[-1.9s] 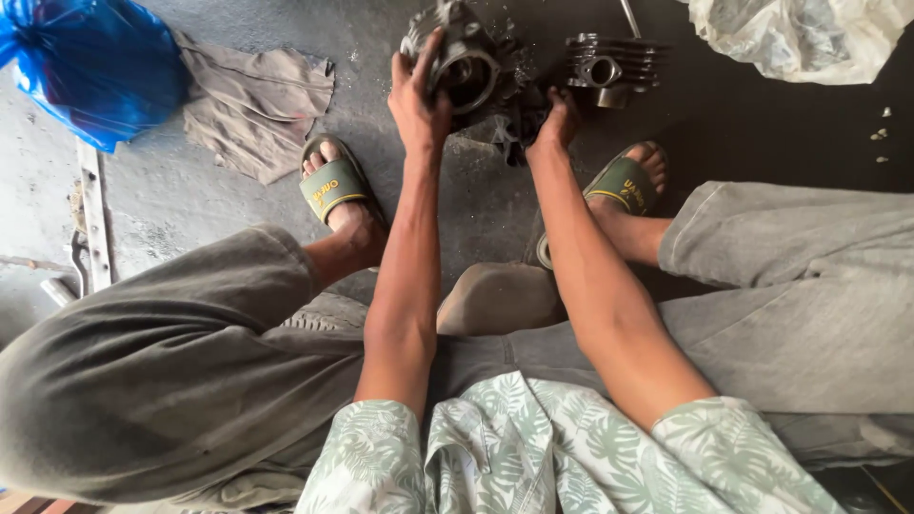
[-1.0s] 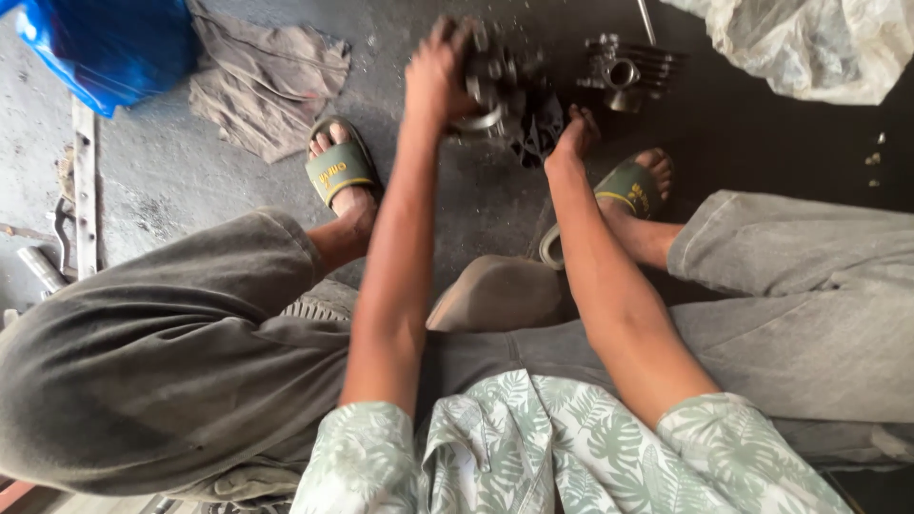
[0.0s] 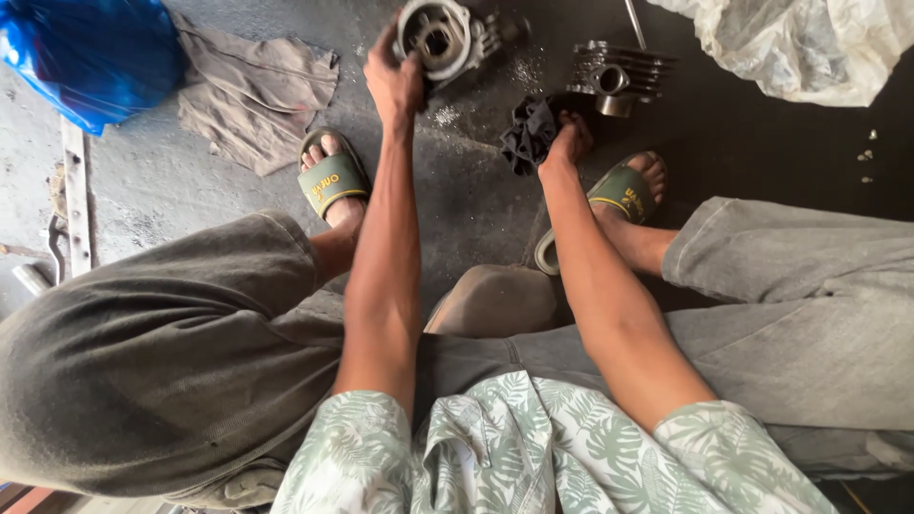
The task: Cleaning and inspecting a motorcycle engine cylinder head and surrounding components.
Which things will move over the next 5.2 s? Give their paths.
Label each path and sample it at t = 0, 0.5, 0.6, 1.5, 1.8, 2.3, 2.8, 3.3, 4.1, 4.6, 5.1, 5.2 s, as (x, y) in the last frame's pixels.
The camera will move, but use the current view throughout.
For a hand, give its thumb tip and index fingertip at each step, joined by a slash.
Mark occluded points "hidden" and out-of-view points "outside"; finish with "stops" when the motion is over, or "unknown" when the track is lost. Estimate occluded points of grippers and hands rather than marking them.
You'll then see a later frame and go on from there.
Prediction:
metal engine cylinder head: (447, 41) (472, 100) (468, 94) (464, 72) (473, 63) (469, 66) (479, 38) (474, 65) (478, 98) (472, 93) stops
black cleaning rag: (530, 134) (532, 127) (528, 125) (523, 116) (527, 116) (520, 112) (545, 81) (530, 108) (539, 96) (500, 99) (497, 117) (503, 106)
left hand: (411, 56)/(393, 12) (409, 47)/(430, 76) (397, 49)/(431, 73) (400, 42)/(404, 55) (406, 31)/(388, 44) (408, 43)/(389, 50) (407, 11)/(411, 23) (422, 42)/(401, 40) (471, 75)/(439, 36) (476, 61)/(446, 39) (476, 61)/(444, 42) (472, 59)/(439, 41)
right hand: (562, 106)/(563, 103) (549, 91)/(533, 89) (546, 80)/(532, 79) (525, 57)/(524, 52) (527, 50)/(529, 44) (524, 60)/(528, 64) (548, 15)/(547, 9) (530, 57)/(534, 51) (532, 75)/(541, 68) (483, 126)/(494, 105) (516, 131)/(499, 89) (538, 122)/(503, 91)

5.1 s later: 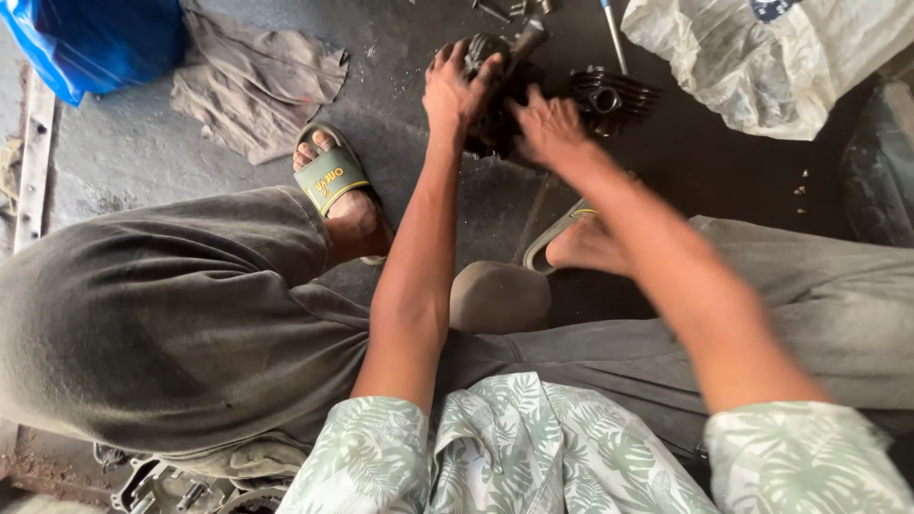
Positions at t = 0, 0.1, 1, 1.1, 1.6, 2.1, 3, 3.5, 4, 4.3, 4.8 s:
metal engine cylinder head: (493, 91) (493, 86) (505, 90) (507, 91) (514, 95) (515, 91) (513, 77) (515, 80) (514, 87) (516, 96) (498, 87)
black cleaning rag: (508, 117) (513, 108) (524, 105) (525, 105) (515, 137) (518, 130) (512, 123) (559, 121) (516, 123) (527, 177) (516, 131)
left hand: (499, 58)/(467, 36) (495, 56)/(462, 35) (501, 72)/(467, 47) (503, 74)/(467, 48) (515, 82)/(481, 56) (512, 75)/(481, 49) (516, 50)/(486, 29) (512, 47)/(479, 27) (522, 69)/(494, 37) (525, 96)/(507, 53) (503, 71)/(474, 41)
right hand: (524, 133)/(513, 90) (545, 127)/(515, 93) (523, 155)/(512, 106) (529, 154)/(515, 109) (496, 152)/(508, 117) (497, 154)/(514, 101) (509, 100)/(506, 87) (576, 108)/(588, 99) (524, 146)/(522, 116) (510, 162)/(507, 137) (523, 125)/(523, 121)

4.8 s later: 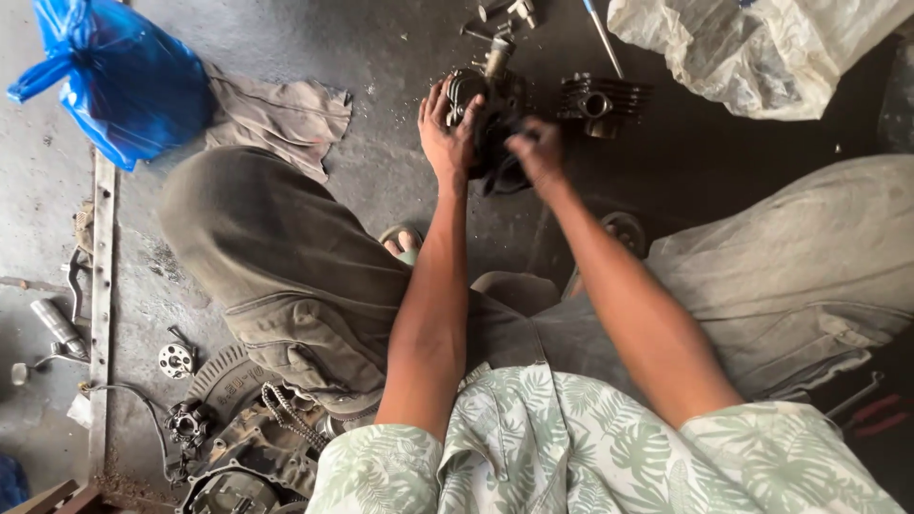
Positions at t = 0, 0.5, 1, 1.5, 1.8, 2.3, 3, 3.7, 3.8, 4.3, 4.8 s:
black cleaning rag: (506, 151) (491, 132) (511, 114) (489, 150) (490, 123) (488, 135) (488, 141) (477, 137) (480, 130) (481, 120) (491, 97)
left hand: (481, 99)/(451, 77) (478, 97)/(452, 79) (504, 107)/(478, 80) (496, 106)/(470, 81) (479, 96)/(453, 80) (473, 95)/(451, 80) (465, 97)/(445, 85) (457, 101)/(441, 87) (460, 99)/(442, 86) (458, 98)/(440, 87) (454, 105)/(444, 84)
right hand: (511, 144)/(511, 140) (481, 146)/(485, 124) (495, 123)/(503, 96) (472, 142)/(487, 97) (470, 132)/(488, 91) (478, 117)/(474, 92) (480, 150)/(491, 148) (474, 105)/(487, 90) (477, 106)/(489, 90) (482, 118)/(474, 125) (492, 92)/(490, 103)

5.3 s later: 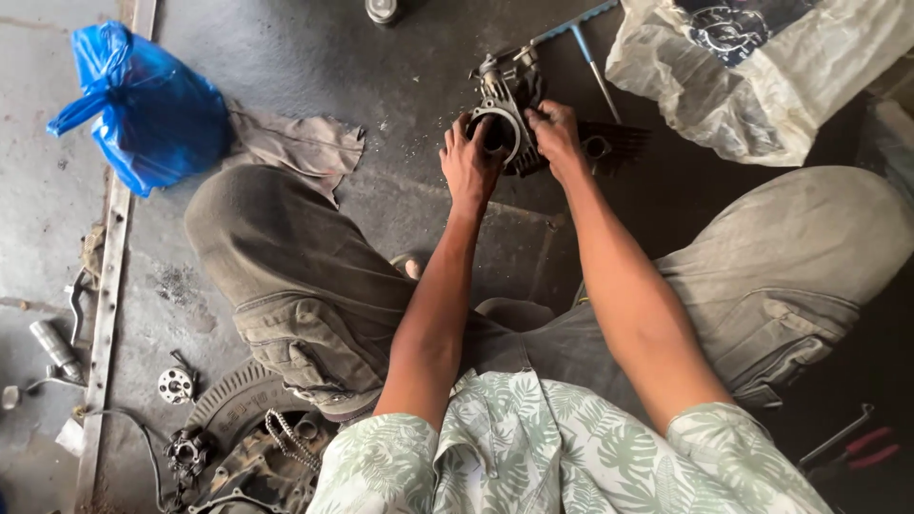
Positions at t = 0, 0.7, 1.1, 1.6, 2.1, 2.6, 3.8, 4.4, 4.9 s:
metal engine cylinder head: (507, 126) (514, 120) (504, 128) (497, 130) (497, 130) (487, 137) (495, 129) (495, 130) (498, 137)
black cleaning rag: (490, 136) (501, 129) (484, 141) (516, 159) (592, 100) (495, 118) (465, 125) (494, 129) (491, 129)
left hand: (503, 153)/(491, 117) (488, 142)/(497, 128) (450, 180)/(457, 171) (459, 110)/(464, 130) (428, 103)/(423, 112) (492, 165)/(455, 121) (487, 171)/(462, 138) (496, 163)/(473, 130) (486, 163)/(463, 136)
right hand: (528, 110)/(539, 124) (541, 99)/(554, 89) (519, 115)/(551, 81) (526, 99)/(533, 100) (622, 57)/(604, 54) (482, 146)/(475, 135) (468, 157)/(479, 154) (525, 130)/(514, 119) (490, 135)/(492, 131)

